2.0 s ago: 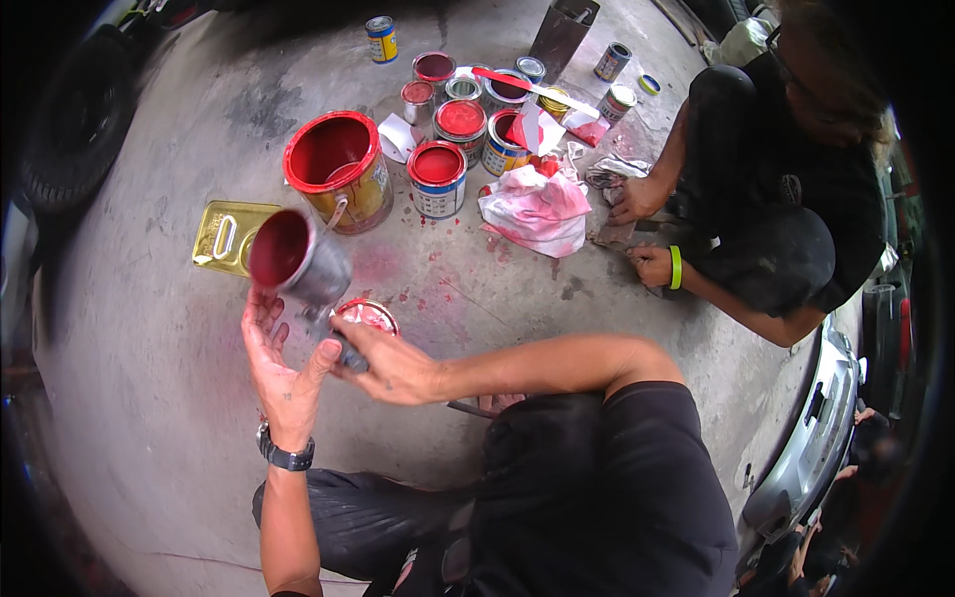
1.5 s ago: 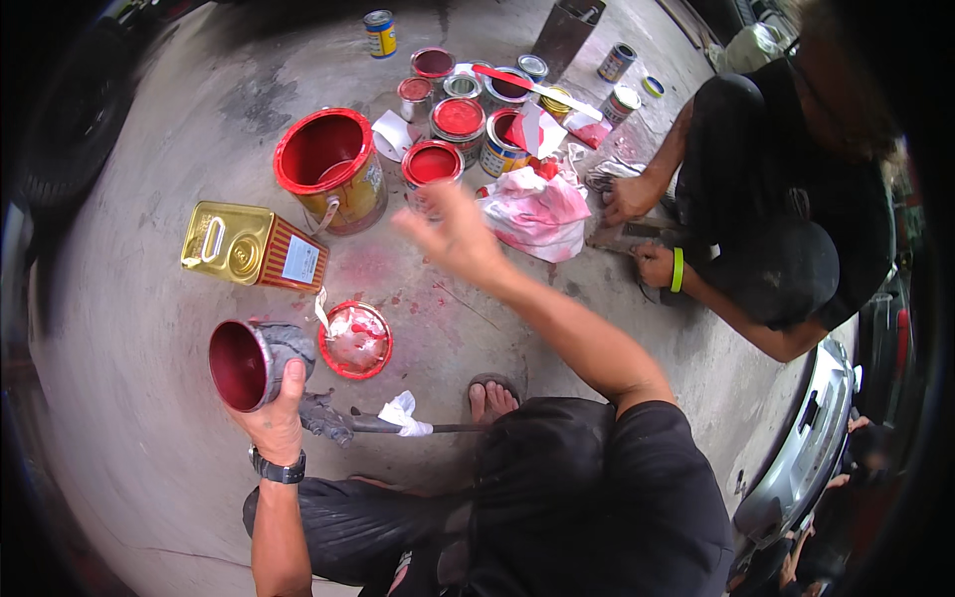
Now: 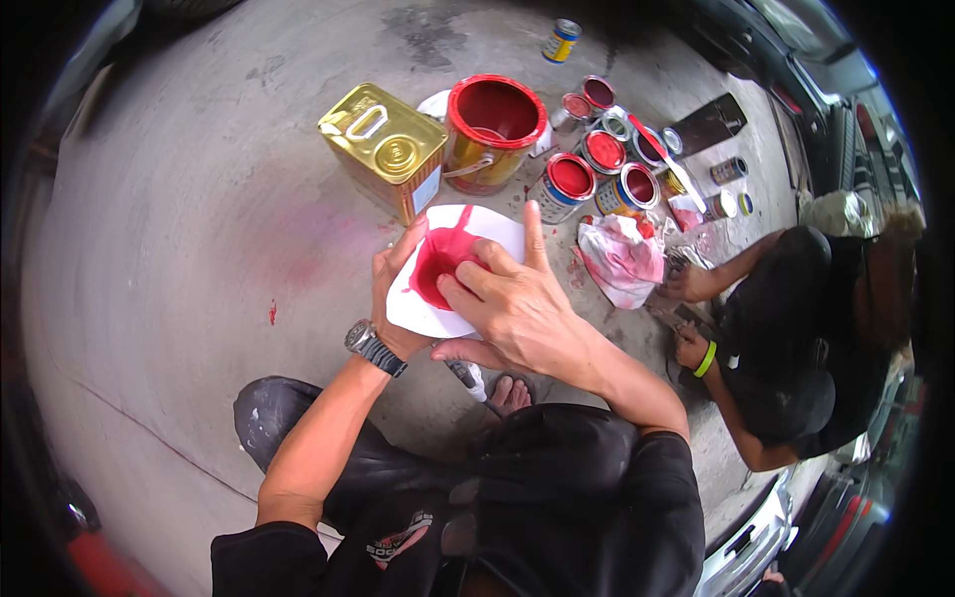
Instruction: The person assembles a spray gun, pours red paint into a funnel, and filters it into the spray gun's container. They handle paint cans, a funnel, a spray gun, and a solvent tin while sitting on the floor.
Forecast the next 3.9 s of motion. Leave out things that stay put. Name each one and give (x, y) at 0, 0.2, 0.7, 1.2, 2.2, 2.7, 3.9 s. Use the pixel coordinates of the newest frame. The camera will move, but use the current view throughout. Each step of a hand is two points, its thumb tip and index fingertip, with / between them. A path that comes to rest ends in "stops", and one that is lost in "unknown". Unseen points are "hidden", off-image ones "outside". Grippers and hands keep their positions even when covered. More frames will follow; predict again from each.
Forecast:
metal spray gun with paint cup: (464, 373) (474, 374) (467, 369) (455, 356) (451, 352) (464, 346) (468, 350)
white paper strainer funnel stained red: (448, 269) (445, 267) (443, 271) (437, 276) (409, 286) (433, 268) (492, 258)
blue and white can of red paint: (563, 187) (563, 187) (563, 187) (563, 187) (569, 186) (602, 226) (604, 259)
left hand: (457, 275)/(429, 216) (449, 258)/(441, 217) (426, 232)/(461, 233) (393, 228)/(433, 224) (424, 282)/(384, 239) (478, 284)/(415, 211) (499, 280)/(461, 213)
right hand: (449, 354)/(453, 290) (450, 366)/(454, 297) (458, 354)/(458, 295) (572, 231)/(623, 216) (539, 196)/(596, 183) (560, 251)/(632, 209) (571, 301)/(654, 217)

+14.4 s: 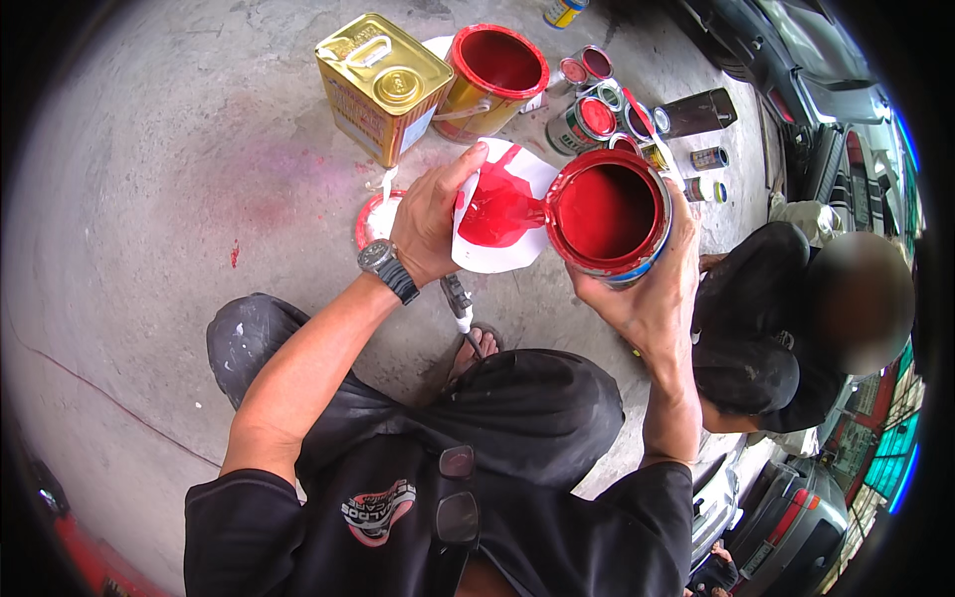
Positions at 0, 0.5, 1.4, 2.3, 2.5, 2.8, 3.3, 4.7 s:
metal spray gun with paint cup: (455, 297) (453, 298) (455, 294) (455, 303) (455, 301) (461, 299) (462, 208) (453, 202)
white paper strainer funnel stained red: (500, 207) (498, 209) (488, 205) (437, 224) (455, 216) (486, 205) (532, 182) (566, 127)
blue and white can of red paint: (609, 218) (605, 219) (612, 193) (544, 143) stops
left hand: (504, 234)/(480, 149) (503, 233)/(479, 153) (483, 228)/(456, 149) (388, 168)/(426, 178) (405, 161)/(444, 173) (459, 196)/(440, 154) (500, 241)/(421, 116) (474, 229)/(408, 126)
right hand: (583, 265)/(667, 180) (584, 269)/(663, 180) (586, 201)/(645, 176) (513, 154)/(579, 155) (537, 180)/(548, 173) (542, 186)/(531, 175) (571, 162)/(557, 165) (591, 135)/(579, 145)

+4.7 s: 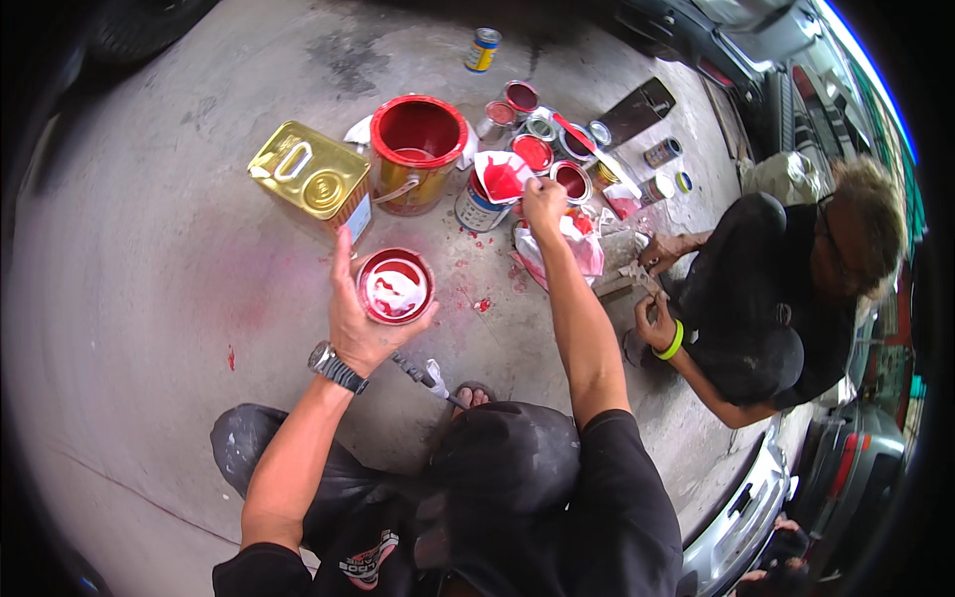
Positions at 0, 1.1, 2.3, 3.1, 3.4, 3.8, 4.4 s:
metal spray gun with paint cup: (395, 290) (367, 296) (356, 308) (366, 305) stops
white rag stained pink: (570, 251) (570, 251) (564, 254) (579, 230) stops
left hand: (425, 307)/(336, 232) (398, 307)/(308, 235) (385, 317)/(297, 247) (398, 316)/(310, 244) (396, 317)/(313, 247) (401, 319)/(319, 248) (401, 317)/(331, 245)
right hand: (532, 175)/(525, 188) (550, 295)/(544, 292) (572, 280)/(578, 270) (535, 272)/(550, 252) (539, 277)/(561, 256) (570, 272)/(587, 261) (584, 268)/(555, 257)

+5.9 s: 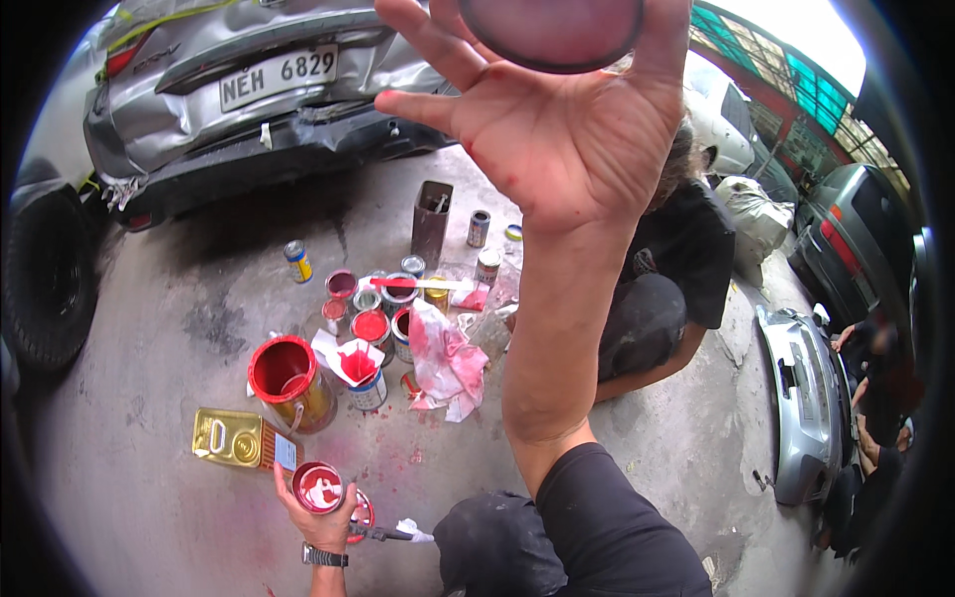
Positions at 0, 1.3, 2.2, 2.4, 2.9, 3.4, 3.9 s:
metal spray gun with paint cup: (321, 490) (335, 474) (330, 482) stops
round metal spray cup lid: (552, 21) (635, 140) (510, 272) (504, 283) (465, 292) (442, 397) (496, 381)
left hand: (346, 489)/(274, 465) (362, 481)/(291, 450) (359, 485)/(289, 457) stops
right hand: (689, 14)/outside (712, 149)/(621, 106) (452, 306)/(524, 264) (446, 314)/(514, 283) (426, 330)/(509, 302) (420, 424)/(459, 381) (463, 401)/(514, 366)

